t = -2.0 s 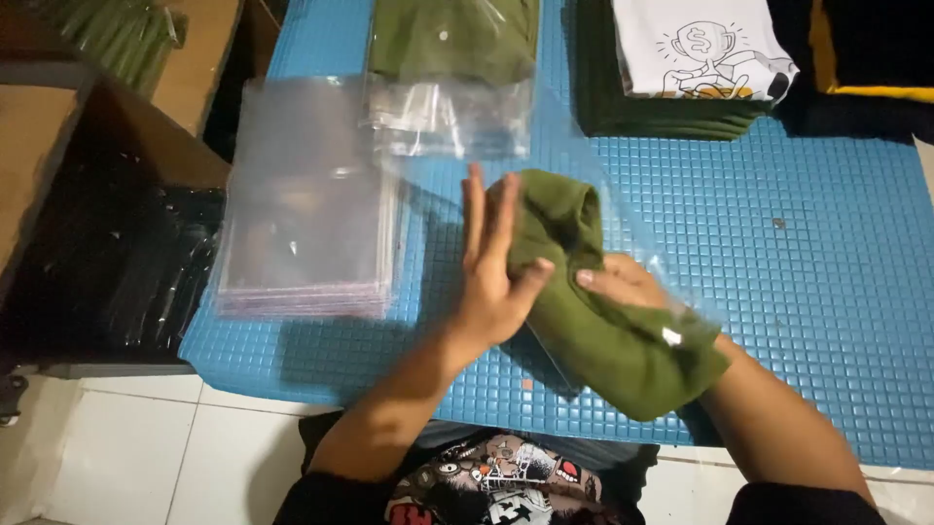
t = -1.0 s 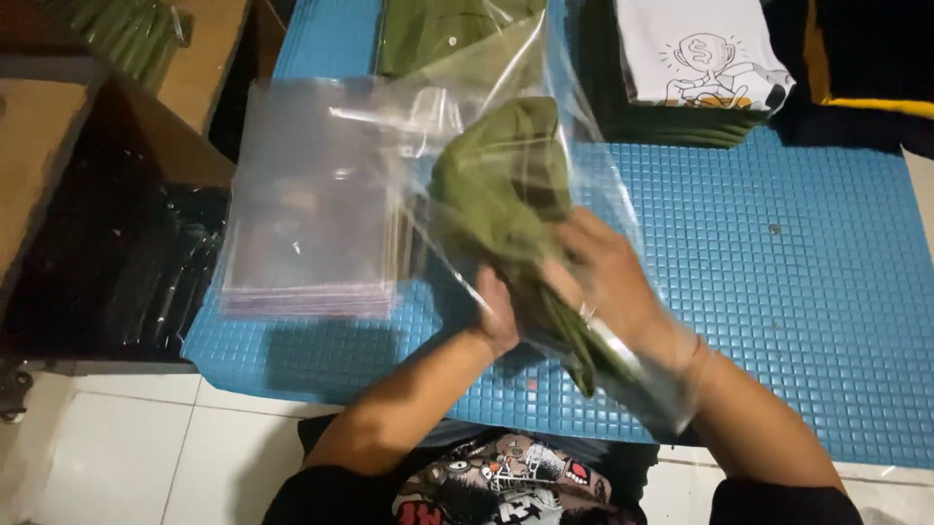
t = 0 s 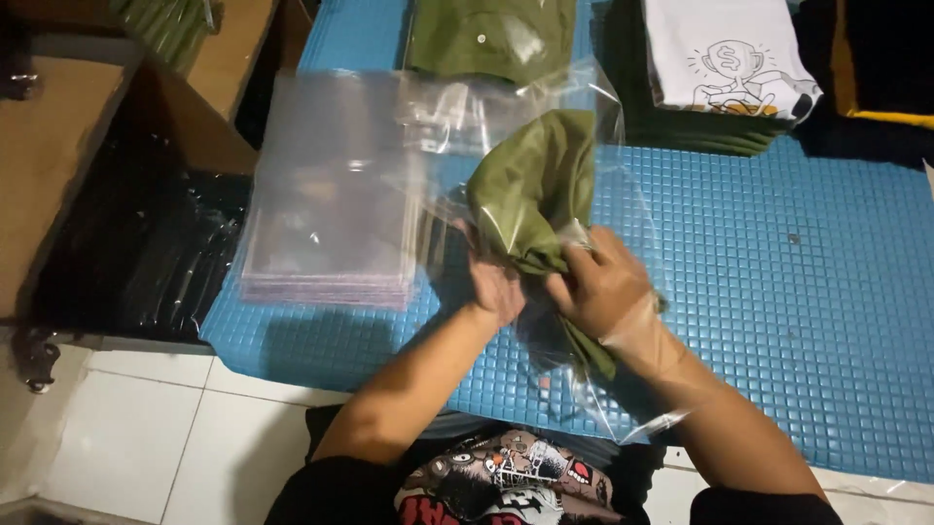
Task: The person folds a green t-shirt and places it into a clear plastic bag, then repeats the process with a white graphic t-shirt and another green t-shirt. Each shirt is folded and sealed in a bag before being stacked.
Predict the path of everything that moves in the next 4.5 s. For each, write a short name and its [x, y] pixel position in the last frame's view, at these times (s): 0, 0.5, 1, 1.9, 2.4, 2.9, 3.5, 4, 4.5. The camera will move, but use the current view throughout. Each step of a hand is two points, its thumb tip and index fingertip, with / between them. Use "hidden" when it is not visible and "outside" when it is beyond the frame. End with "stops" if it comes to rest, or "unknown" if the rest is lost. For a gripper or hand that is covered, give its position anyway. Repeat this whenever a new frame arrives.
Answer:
green t-shirt: [547, 226] [577, 221] [573, 247] [604, 256] [590, 241] [595, 222] [587, 201] [597, 224] [599, 231]
clear plastic bag: [547, 248] [576, 244] [587, 255] [614, 259] [598, 241] [599, 228] [597, 215] [600, 231] [603, 231]
left hand: [463, 226]/[506, 199] [437, 208]/[492, 171] [455, 194]/[392, 176] [505, 237]/[501, 233] [488, 228]/[478, 225] [478, 214]/[480, 188] [474, 211]/[475, 203] [474, 212]/[471, 213] [479, 208]/[475, 213]
right hand: [546, 265]/[555, 244] [562, 265]/[592, 244] [569, 269]/[562, 238] [614, 286]/[610, 266] [517, 242]/[530, 172] [528, 250]/[532, 178] [531, 245]/[513, 203] [536, 274]/[533, 223] [541, 216]/[557, 213]

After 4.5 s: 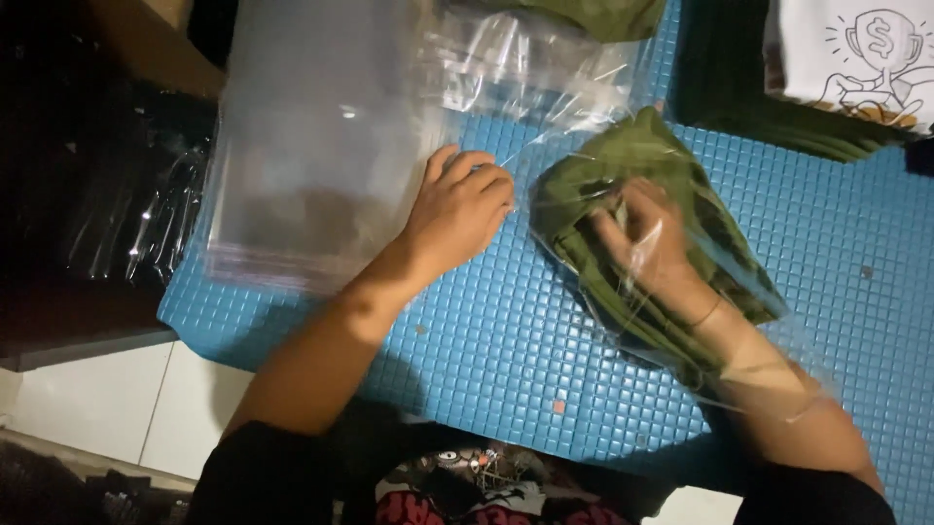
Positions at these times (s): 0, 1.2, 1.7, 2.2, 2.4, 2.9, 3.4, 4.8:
green t-shirt: [649, 245] [644, 255] [625, 259] [623, 266] [623, 264] [614, 264] [615, 267] [640, 266]
clear plastic bag: [657, 251] [655, 263] [636, 273] [635, 270] [634, 272] [620, 269] [619, 275] [646, 280]
left hand: [506, 198]/[501, 204] [498, 225]/[493, 228] [465, 219]/[489, 194] [472, 201]/[468, 204] [471, 200]/[464, 200] [463, 196]/[468, 186] [468, 196]/[471, 185] [504, 231]/[503, 200]
right hand: [579, 215]/[599, 213] [607, 263]/[613, 268] [538, 264]/[530, 222] [564, 296]/[553, 245] [587, 298]/[575, 232] [526, 281]/[504, 249] [504, 287]/[484, 241] [615, 394]/[619, 380]

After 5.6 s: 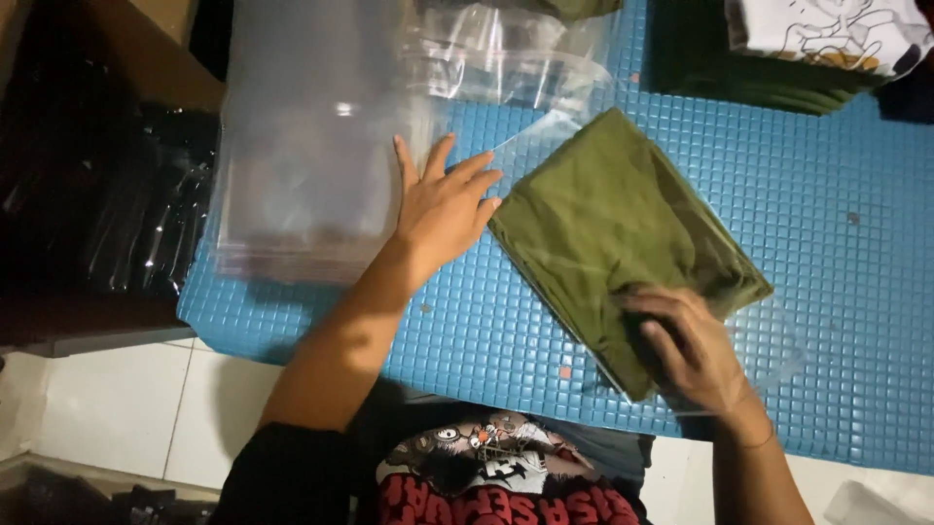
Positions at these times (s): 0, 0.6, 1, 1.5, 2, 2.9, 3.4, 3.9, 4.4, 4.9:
green t-shirt: [625, 248] [619, 234] [611, 231] [605, 235] [803, 93] [618, 236] [600, 227] [597, 219] [593, 234] [595, 234]
clear plastic bag: [628, 251] [619, 239] [611, 236] [609, 245] [786, 84] [609, 238] [596, 227] [594, 219] [589, 234] [593, 231]
left hand: [501, 196]/[495, 175] [556, 238]/[563, 169] [540, 231]/[534, 154] [515, 214]/[505, 218] [494, 184]/[495, 184] [530, 231]/[552, 180] [466, 144]/[480, 132] [485, 163]/[493, 151] [504, 162]/[507, 120] [509, 172]/[525, 132]
right hand: [634, 329]/[631, 313] [584, 288]/[634, 206] [641, 339]/[636, 305] [737, 233]/[741, 216] [820, 251]/[835, 250] [689, 360]/[668, 348] [601, 350]/[612, 289] [532, 228]/[559, 160] [519, 285]/[511, 198] [516, 249]/[519, 165]

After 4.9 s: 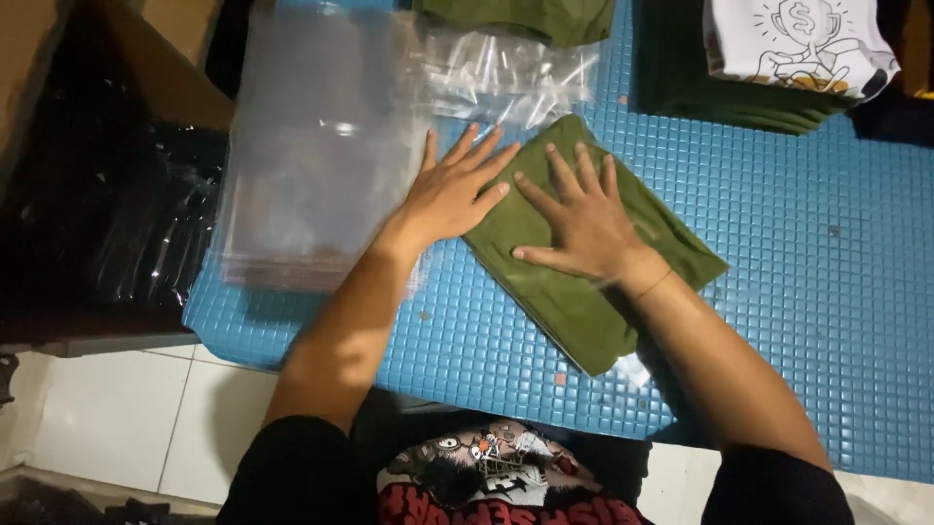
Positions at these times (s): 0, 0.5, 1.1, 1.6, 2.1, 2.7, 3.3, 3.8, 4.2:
green t-shirt: [588, 245] [589, 249] [591, 244] [633, 267] [550, 314] [537, 290] [581, 114] [560, 160] [504, 177]
clear plastic bag: [587, 242] [586, 245] [589, 241] [620, 266] [541, 316] [535, 297] [577, 113] [562, 106] [497, 116]
left hand: [506, 186]/[521, 149] [509, 188]/[513, 146] [506, 203]/[517, 154] [555, 270]/[569, 220] [519, 342]/[482, 311] [573, 178]/[566, 161] [457, 38]/outside outside [364, 44]/[358, 30]
right hand: [513, 259]/[516, 180] [512, 221]/[521, 143] [529, 287]/[525, 215] [768, 337]/[748, 327] [647, 314]/[665, 304] [643, 239]/[666, 228] [861, 43]/[826, 44] outside [637, 159]/[636, 120]

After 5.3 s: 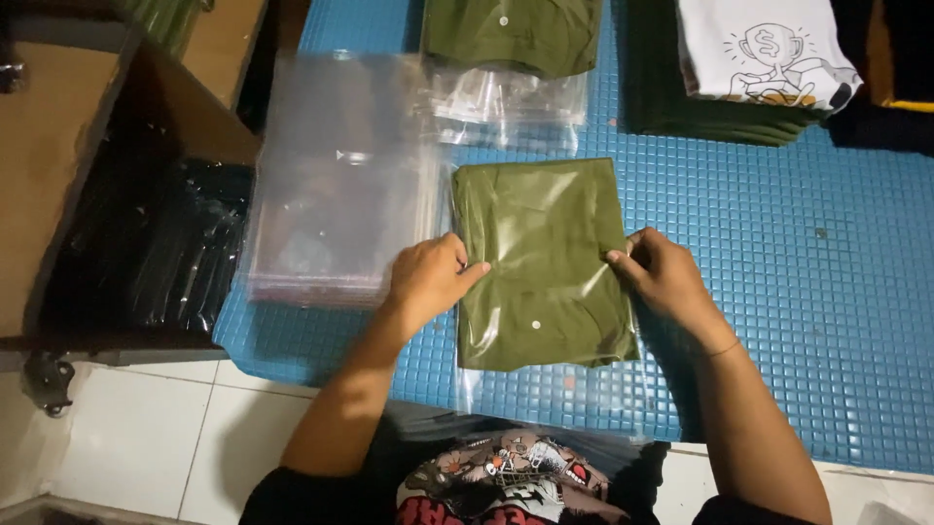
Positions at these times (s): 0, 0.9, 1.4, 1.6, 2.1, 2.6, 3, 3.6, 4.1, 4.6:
green t-shirt: [543, 262] [512, 17] [503, 8] [499, 4] [514, 32] stops
clear plastic bag: [546, 289] [509, 49] [499, 42] [496, 40] [509, 63] stops
white graphic t-shirt: [763, 52] [763, 52] [763, 52] [763, 52] [752, 52] [710, 66] [593, 262] [558, 251] [561, 282] [562, 285]
right hand: [607, 256]/[622, 255] [584, 1]/[591, 2] unknown

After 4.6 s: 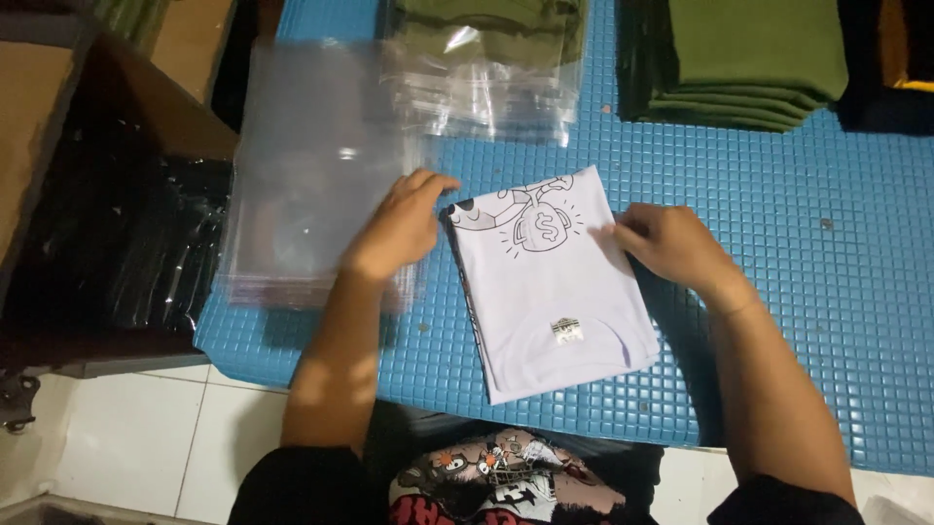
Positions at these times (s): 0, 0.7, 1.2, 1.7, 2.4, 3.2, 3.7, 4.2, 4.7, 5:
white graphic t-shirt: [552, 284] [537, 279] [536, 285] [538, 287] [537, 283] [576, 243] [577, 233] [583, 223] [591, 222] [590, 217]
left hand: [428, 217]/[455, 188] [491, 282]/[464, 291] [471, 343]/[439, 350] [514, 261]/[498, 206] [478, 253]/[445, 193] [520, 261]/[505, 247] [509, 272]/[539, 251] [335, 270]/[327, 256] [328, 239]/[308, 249] [334, 257]/[310, 263]
right hand: [607, 231]/[617, 236] [595, 305]/[621, 314] [614, 335]/[640, 342] [542, 250]/[543, 195] [585, 256]/[605, 244] [624, 208]/[644, 203] [555, 289]/[583, 255] [574, 273]/[598, 236] [591, 267]/[607, 232] [590, 265]/[606, 231]

